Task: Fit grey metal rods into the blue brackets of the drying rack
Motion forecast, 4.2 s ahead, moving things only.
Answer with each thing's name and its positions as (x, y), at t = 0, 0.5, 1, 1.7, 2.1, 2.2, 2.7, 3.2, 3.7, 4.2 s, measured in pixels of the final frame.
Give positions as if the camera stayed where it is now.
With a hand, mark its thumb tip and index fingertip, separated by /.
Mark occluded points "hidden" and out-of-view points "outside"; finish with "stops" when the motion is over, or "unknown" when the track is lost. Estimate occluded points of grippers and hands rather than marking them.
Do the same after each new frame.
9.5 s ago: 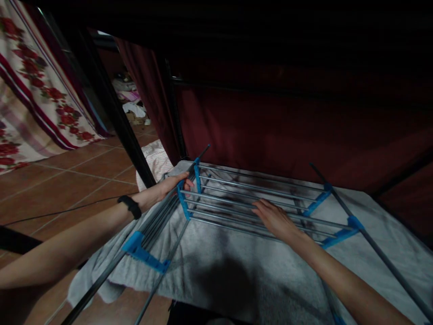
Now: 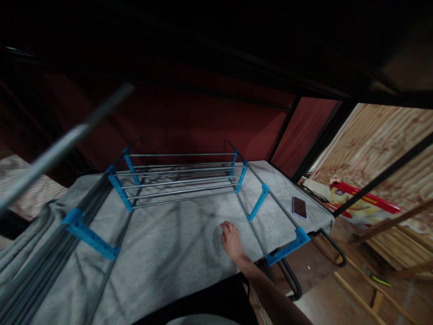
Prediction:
grey metal rod: hidden hidden (196, 255) (180, 262) (178, 258) (181, 257) (195, 248) (189, 242) (169, 220) (201, 219)
right hand: (226, 235)/(219, 225) (227, 233)/(223, 225) (232, 225)/(231, 226) (229, 236)/(229, 235) (228, 236)/(230, 235) (230, 237)/(232, 236) (225, 240)/(225, 238) (225, 234)/(224, 232) (207, 225)/(207, 223) (212, 226)/(211, 224)

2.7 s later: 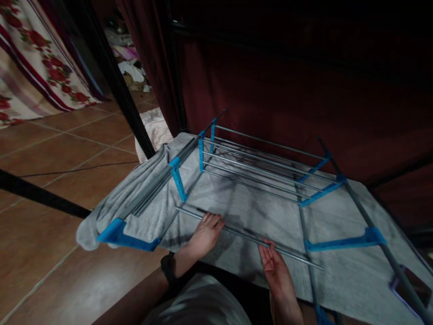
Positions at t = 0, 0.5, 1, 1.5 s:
grey metal rod: (240, 234) (236, 224) (233, 199) (264, 218)
left hand: (220, 231)/(226, 230) (228, 243)/(229, 228) (258, 219)/(260, 203) (259, 221)/(268, 214)
right hand: (272, 249)/(272, 245) (275, 243)/(274, 240) (265, 227)/(265, 223) (274, 233)/(271, 228)

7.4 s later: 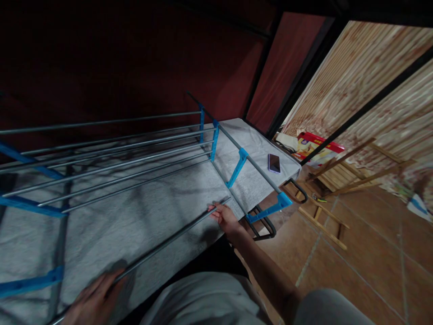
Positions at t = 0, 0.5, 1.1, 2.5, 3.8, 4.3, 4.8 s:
grey metal rod: (156, 250) (159, 241) (151, 240) (159, 234) stops
right hand: (215, 203)/(216, 205) (205, 192)/(205, 192) (228, 197)/(230, 189) (227, 190)/(230, 191) (211, 170)/(213, 162) unknown

